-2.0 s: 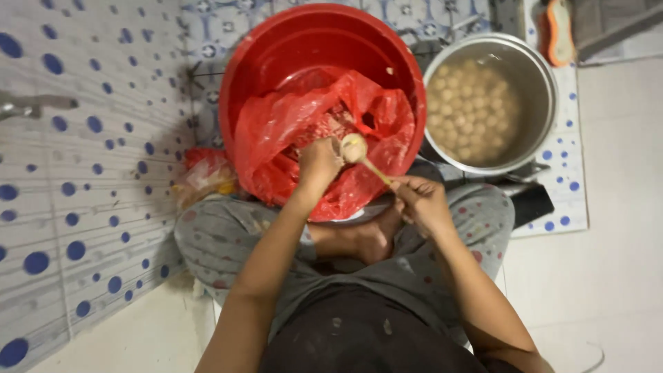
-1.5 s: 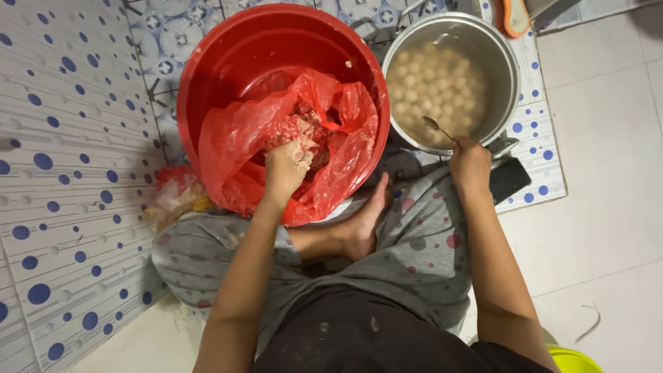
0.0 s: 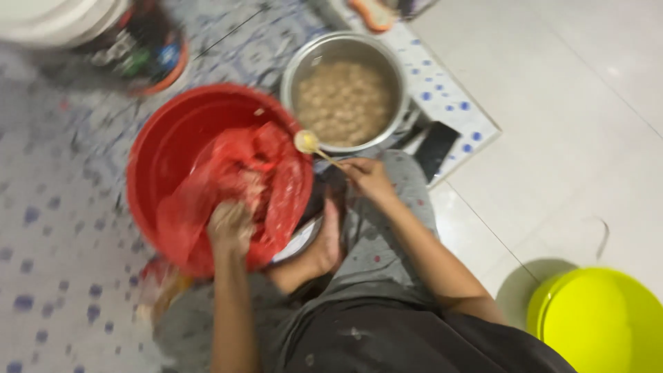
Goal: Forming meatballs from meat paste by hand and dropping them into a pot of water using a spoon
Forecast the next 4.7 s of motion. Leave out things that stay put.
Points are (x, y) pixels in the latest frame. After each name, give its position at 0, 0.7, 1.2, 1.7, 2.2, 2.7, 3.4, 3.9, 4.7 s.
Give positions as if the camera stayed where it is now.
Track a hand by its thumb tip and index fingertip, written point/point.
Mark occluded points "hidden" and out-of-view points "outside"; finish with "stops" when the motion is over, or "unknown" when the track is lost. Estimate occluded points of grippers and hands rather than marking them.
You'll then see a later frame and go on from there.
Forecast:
handful of meat paste: (236, 221) (237, 227) (232, 226) (232, 232) (228, 231) (234, 234) (242, 239) (239, 242) (245, 241)
pale round meatball: hidden hidden hidden hidden hidden (209, 236) (219, 242) stops
left hand: (220, 208)/(231, 205) (347, 188)/(374, 182) (347, 189)/(374, 183) (348, 191)/(371, 184) (344, 192)/(369, 184) (347, 192)/(370, 186) (349, 191)/(376, 184) stops
right hand: (342, 166)/(339, 164) (331, 158)/(325, 155) stops

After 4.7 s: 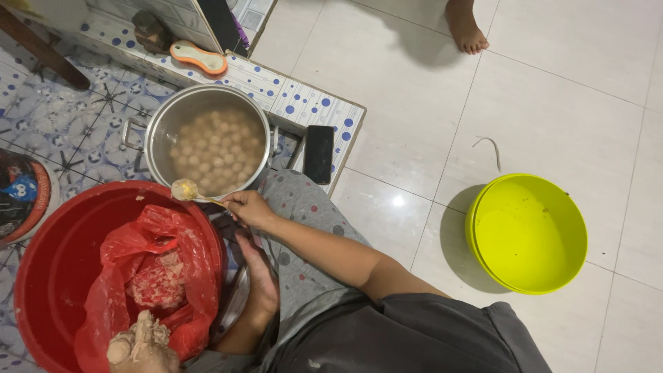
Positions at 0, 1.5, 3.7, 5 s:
gold metal spoon: (201, 197) (198, 198) (151, 250) (220, 147)
handful of meat paste: (145, 335) (144, 338) (172, 282) (183, 278)
pale round meatball: (118, 351) (112, 358) hidden (207, 150)
left hand: (236, 232)/(266, 212) (232, 231)/(258, 210) (171, 267)/(173, 269) (190, 272)/(186, 277)
right hand: (226, 203)/(219, 202) (223, 203)/(216, 204) (193, 248)/(182, 247) (239, 150)/(239, 150)

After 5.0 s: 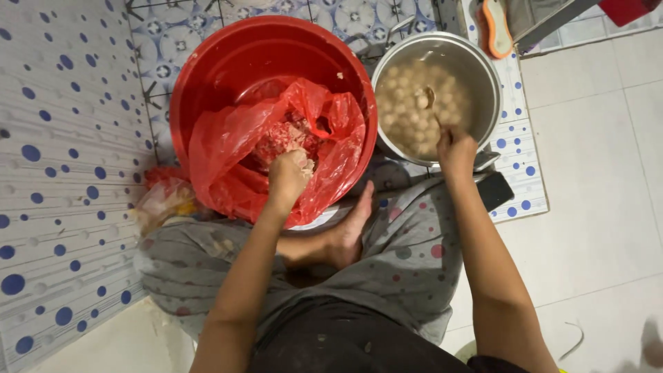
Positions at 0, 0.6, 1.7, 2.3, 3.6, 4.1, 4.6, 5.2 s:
gold metal spoon: (433, 110) (442, 104) (435, 115) (435, 109) (443, 109) (444, 112) stops
handful of meat paste: (301, 165) (268, 159) (287, 144) (279, 141) (290, 141) (298, 141) (301, 142) (296, 136)
left hand: (310, 166)/(305, 167) (277, 151)/(268, 159) (287, 149)/(284, 141) (283, 146)/(284, 148) (295, 131)/(295, 129) (298, 159)/(292, 125) (299, 150)/(297, 129) (300, 145)/(305, 131)
right hand: (443, 129)/(441, 128) (458, 114)/(456, 115) (445, 137)/(444, 134) (445, 135)/(443, 130) (452, 134)/(449, 132) (452, 137)/(451, 136) (453, 142)/(451, 138) (454, 142)/(452, 138)

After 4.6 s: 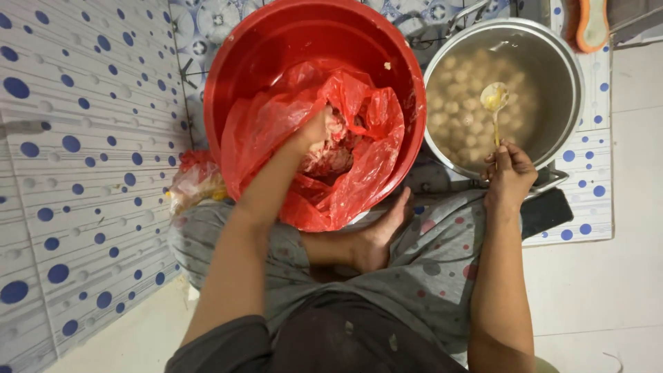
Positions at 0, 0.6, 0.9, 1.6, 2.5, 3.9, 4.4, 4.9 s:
handful of meat paste: (331, 126) (325, 129) (337, 134) (324, 136) (304, 121) (321, 143) (317, 142) (311, 142)
left hand: (328, 135)/(328, 113) (328, 139)/(335, 123) (347, 151)/(341, 124) (324, 161)/(322, 136) (313, 130)/(313, 116) (342, 158)/(325, 134) (319, 137)/(329, 116) (312, 141)/(326, 114)

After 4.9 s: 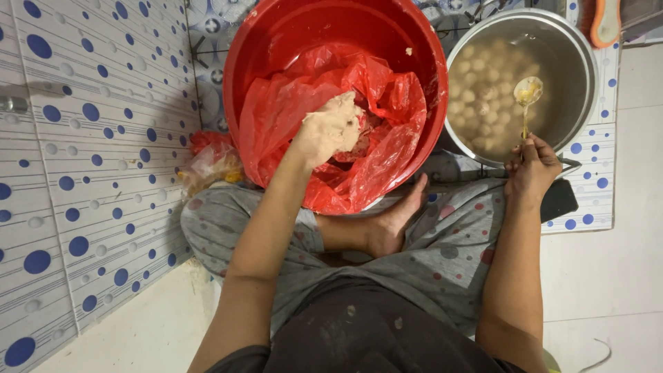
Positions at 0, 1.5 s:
handful of meat paste: (338, 123) (352, 130)
left hand: (340, 122)/(354, 96) (375, 129)/(358, 129)

